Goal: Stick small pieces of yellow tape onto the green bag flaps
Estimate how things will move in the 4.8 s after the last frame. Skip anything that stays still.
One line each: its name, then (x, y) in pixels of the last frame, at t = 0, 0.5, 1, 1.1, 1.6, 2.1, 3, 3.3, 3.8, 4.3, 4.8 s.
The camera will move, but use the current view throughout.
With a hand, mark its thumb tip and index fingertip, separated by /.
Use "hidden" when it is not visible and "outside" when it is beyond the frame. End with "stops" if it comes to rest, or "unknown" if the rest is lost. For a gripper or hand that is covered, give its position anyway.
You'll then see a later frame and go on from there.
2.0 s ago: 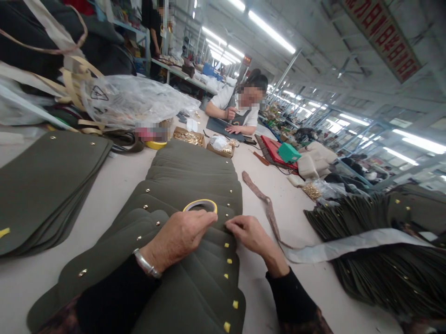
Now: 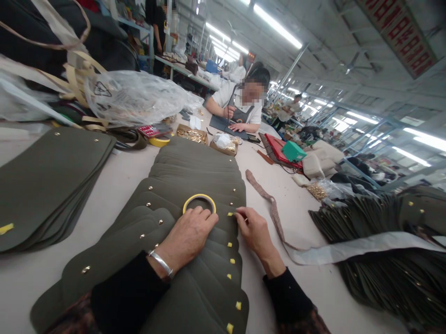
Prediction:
yellow tape roll: (199, 207) (200, 207) (204, 211) (205, 211) (202, 211) (199, 202) (203, 207) (203, 208) (202, 210) (207, 203) (209, 212)
left hand: (210, 223)/(213, 226) (215, 222)/(215, 226) (217, 225)/(228, 208) (217, 226)/(227, 206) (216, 225)/(217, 229) (213, 219)/(215, 221) (210, 225)/(213, 229) (210, 226)/(214, 229) (215, 228)/(213, 232) (210, 220)/(221, 224) (215, 222)/(227, 203)
right hand: (237, 214)/(234, 211) (230, 214)/(227, 218) (230, 225)/(223, 220) (227, 225)/(220, 223) (228, 228)/(224, 232) (236, 211)/(235, 213) (233, 231)/(232, 235) (233, 232)/(229, 236) (233, 234)/(228, 237) (233, 234)/(228, 239) (230, 223)/(223, 219)

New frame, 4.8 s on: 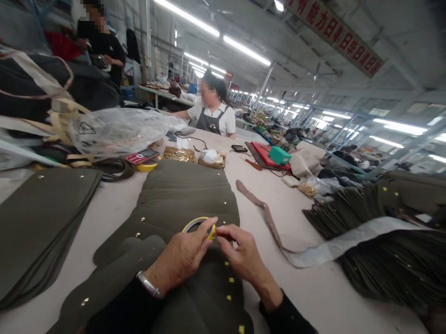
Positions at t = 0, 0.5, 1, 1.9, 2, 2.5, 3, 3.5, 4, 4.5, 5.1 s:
yellow tape roll: (199, 229) (195, 227) (200, 228) (192, 220) (191, 221) (190, 223) (189, 222) (194, 223) (198, 228) (198, 227) (195, 220)
left hand: (206, 239)/(215, 218) (209, 242)/(209, 238) (211, 242)/(210, 245) (201, 238)/(204, 241) (201, 238)/(204, 241) (205, 238)/(205, 240) (205, 234)/(207, 236) (209, 237)/(210, 238) (211, 240)/(216, 219) (210, 240)/(211, 240) (207, 237)/(209, 238)

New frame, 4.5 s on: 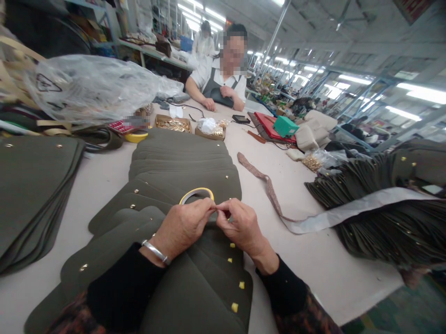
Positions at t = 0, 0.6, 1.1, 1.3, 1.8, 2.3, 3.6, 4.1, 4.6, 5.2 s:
left hand: (210, 212)/(212, 212) (207, 208)/(210, 209) (207, 208)/(210, 208) (207, 208)/(211, 207) (211, 205)/(213, 207) (213, 210)/(223, 194) (209, 209)/(212, 211) (208, 211)/(211, 213) (211, 207)/(211, 211) (216, 209)/(224, 201)
right hand: (222, 210)/(217, 214) (234, 197)/(234, 201) (231, 199)/(229, 200) (235, 196)/(236, 191) (230, 199)/(227, 202) (227, 206)/(221, 203) (231, 191)/(231, 194) (229, 192)/(227, 193) (229, 194)/(226, 195) (231, 204)/(226, 202)

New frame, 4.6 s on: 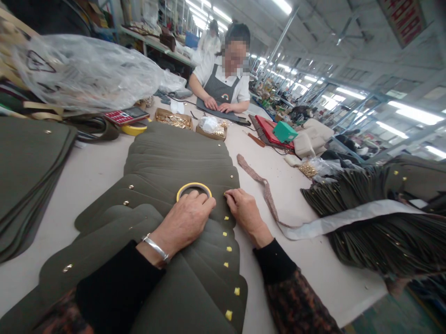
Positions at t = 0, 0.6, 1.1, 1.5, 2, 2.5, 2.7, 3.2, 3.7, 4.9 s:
yellow tape roll: (194, 195) (203, 197) (204, 199) (204, 200) (201, 198) (205, 202) (202, 197) (199, 195) (199, 196) (205, 201)
left hand: (210, 208)/(209, 212) (215, 211)/(224, 203) (217, 213)/(223, 197) (216, 212)/(215, 216) (212, 216)/(212, 220) (217, 220)/(215, 225) (213, 214)/(213, 217) (209, 213)/(211, 216) (211, 212)/(211, 216) (218, 215)/(229, 196)
right hand: (228, 195)/(225, 196) (231, 207)/(226, 204) (227, 212)/(220, 213) (226, 212)/(223, 215) (242, 201)/(242, 205) (237, 208)/(235, 211) (237, 208)/(234, 212) (237, 209)/(233, 211) (241, 206)/(239, 200) (228, 214)/(222, 211)

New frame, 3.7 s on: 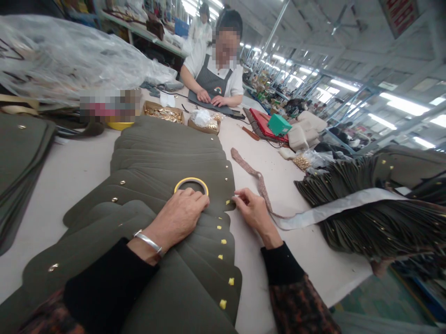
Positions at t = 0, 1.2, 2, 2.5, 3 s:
left hand: (203, 206)/(204, 210) (210, 209)/(221, 189) (210, 208)/(209, 213) (203, 209)/(204, 212) (204, 208)/(204, 212)
right hand: (234, 199)/(232, 193) (220, 207)/(214, 204) (226, 196)/(226, 199) (228, 193)/(226, 196) (232, 190)/(230, 188)

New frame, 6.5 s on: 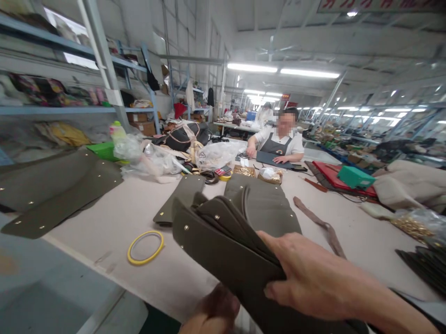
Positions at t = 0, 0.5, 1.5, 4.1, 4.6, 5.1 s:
stack of green bag flaps: (244, 260) (241, 281) (236, 263) hidden hidden (249, 219)
right hand: (274, 292)/(255, 266) (261, 281)/(255, 267) outside unknown

